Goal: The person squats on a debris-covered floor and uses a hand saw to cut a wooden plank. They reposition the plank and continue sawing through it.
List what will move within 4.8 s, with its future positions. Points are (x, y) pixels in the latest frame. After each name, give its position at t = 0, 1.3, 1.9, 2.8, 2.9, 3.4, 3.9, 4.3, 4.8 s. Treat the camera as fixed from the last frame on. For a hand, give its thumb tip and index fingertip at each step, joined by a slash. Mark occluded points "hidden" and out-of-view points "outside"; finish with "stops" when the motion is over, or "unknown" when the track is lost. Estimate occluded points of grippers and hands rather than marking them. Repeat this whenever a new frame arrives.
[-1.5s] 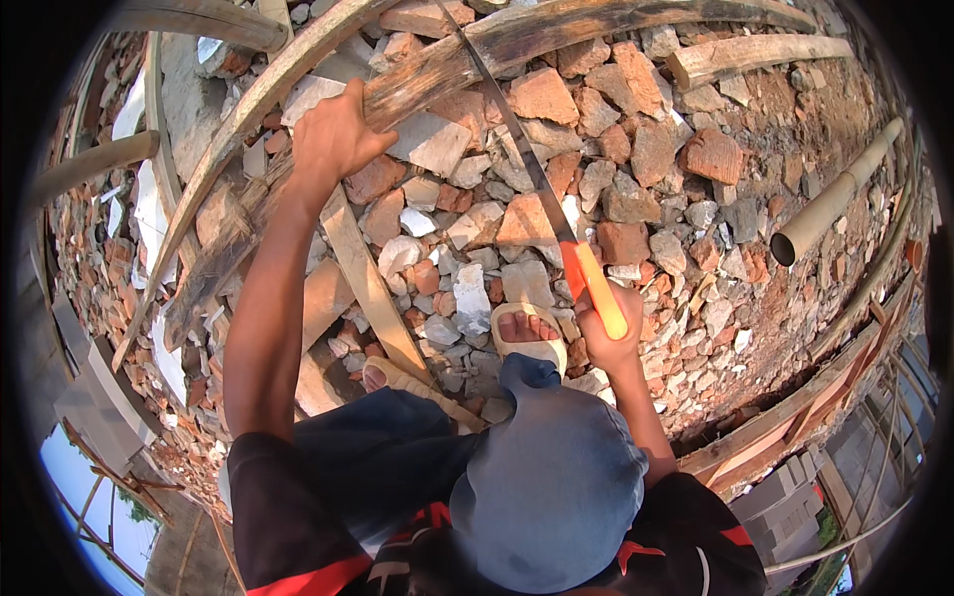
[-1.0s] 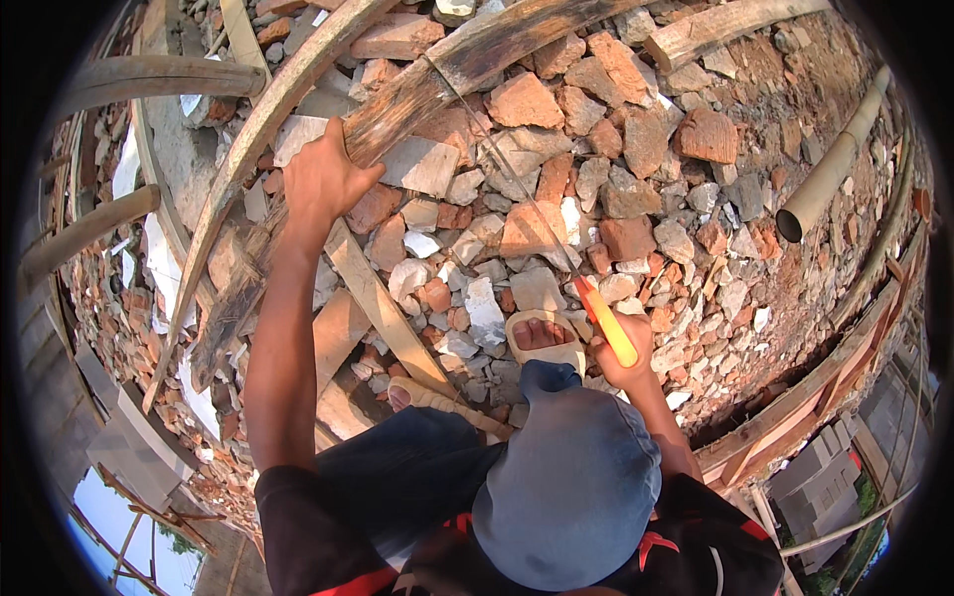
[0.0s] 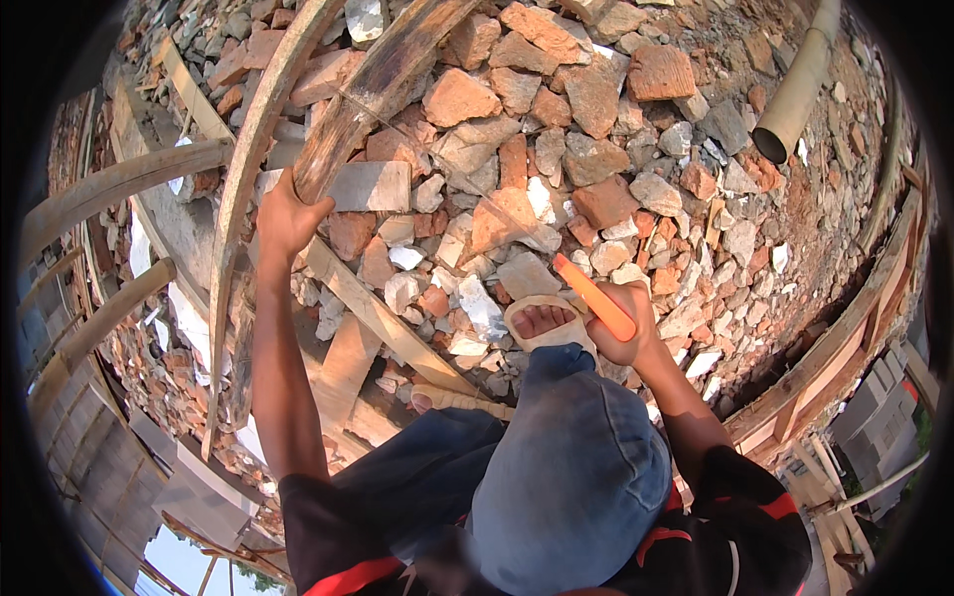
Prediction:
hand saw with orange handle: (499, 213) (438, 166) (437, 120) (458, 106) (472, 111) (502, 126) (477, 156) (515, 191) (536, 203)
dark weathered wooden plank: (317, 161) (324, 162) (323, 174) (324, 206) (329, 216) (376, 220) (351, 223) (372, 180) (373, 169)
left hand: (321, 200)/(299, 180) (333, 203)/(304, 184) (342, 198)/(304, 170) (294, 327)/(267, 349) (304, 339)/(275, 354) (333, 352)/(302, 384) (386, 278)/(334, 238) (414, 174)/(364, 164) (406, 177)/(358, 162)
right hand: (576, 307)/(579, 301) (562, 290)/(551, 278) (522, 201)/(527, 208) (557, 182)/(560, 189) (567, 193)/(570, 201) (596, 223)/(600, 230) (562, 246)/(566, 244) (597, 295)/(607, 295) (627, 309)/(636, 315)

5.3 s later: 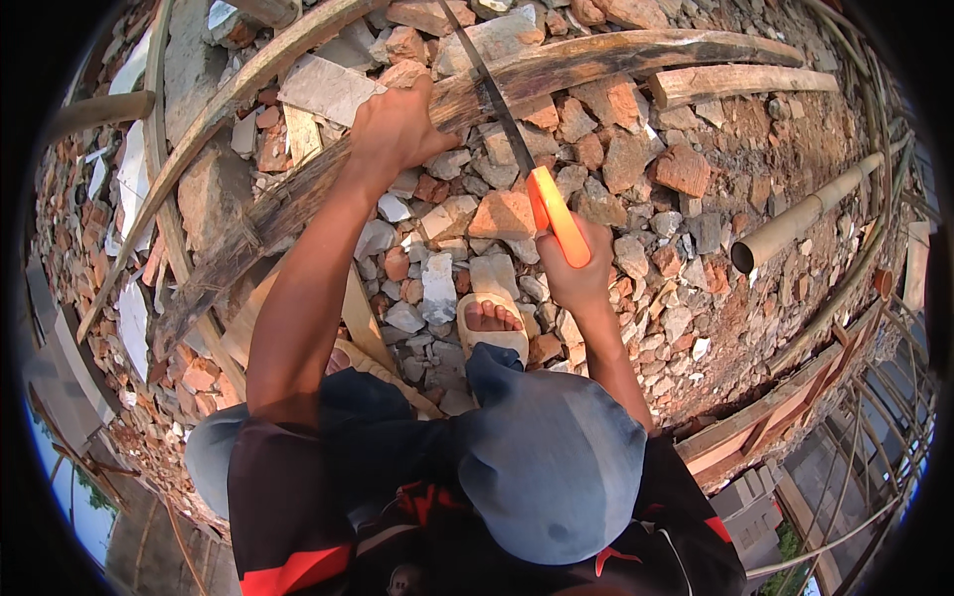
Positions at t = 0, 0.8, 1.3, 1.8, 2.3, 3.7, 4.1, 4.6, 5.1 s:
hand saw with orange handle: (514, 137) (558, 196) (534, 144) (558, 210) (534, 150) (550, 193) (515, 156) (545, 229) (529, 147)
dark weathered wooden plank: (420, 115) (426, 112) (427, 114) (422, 117) (429, 119) (405, 124) (391, 123) (388, 133) (383, 125)
left hand: (453, 140)/(418, 104) (455, 137)/(423, 99) (455, 139)/(424, 106) (450, 140)/(418, 106) (456, 135)/(423, 103) (398, 168)/(367, 140) (391, 173)/(366, 145) (384, 168)/(358, 138) (388, 162)/(365, 133)
right hand: (566, 268)/(564, 273) (583, 290)/(581, 288) (575, 261)/(571, 262) (597, 321)/(594, 316) (577, 272)/(575, 275) (583, 295)/(582, 296) (559, 300)/(559, 300) (576, 318)/(571, 313) (549, 258)/(552, 258)

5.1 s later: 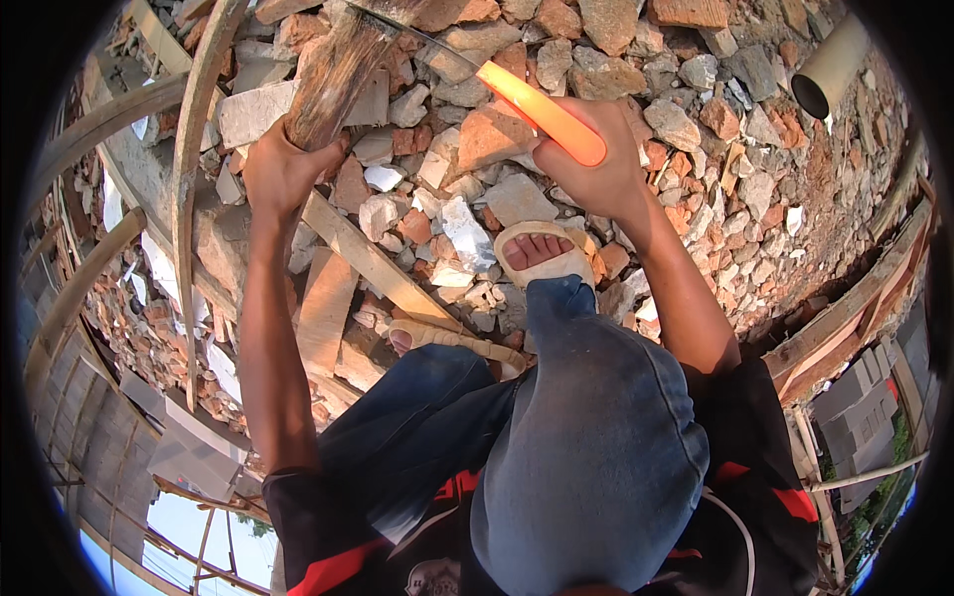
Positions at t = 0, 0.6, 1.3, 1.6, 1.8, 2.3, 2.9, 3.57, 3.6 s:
hand saw with orange handle: (455, 52) (443, 66) (466, 63) (477, 65) (528, 114) (464, 51) (484, 66) (515, 99) (508, 96)
dark weathered wooden plank: (316, 113) (314, 116) (325, 112) (333, 104) (337, 112) (335, 104) (341, 93) (322, 84) (319, 85)
left hand: (337, 144)/(307, 129) (341, 147)/(311, 130) (345, 145)/(316, 130) (345, 144)/(312, 132) (347, 150)/(315, 134) (348, 144)/(316, 131) (344, 139)/(310, 130) (329, 131)/(296, 114) (329, 130)/(295, 112)
right hand: (545, 169)/(553, 166) (539, 172)/(547, 172) (560, 167)/(566, 166) (567, 169)/(571, 165) (598, 208)/(601, 205) (562, 154)/(561, 155) (567, 168)/(567, 168) (603, 215)/(613, 213) (600, 214)/(610, 211)

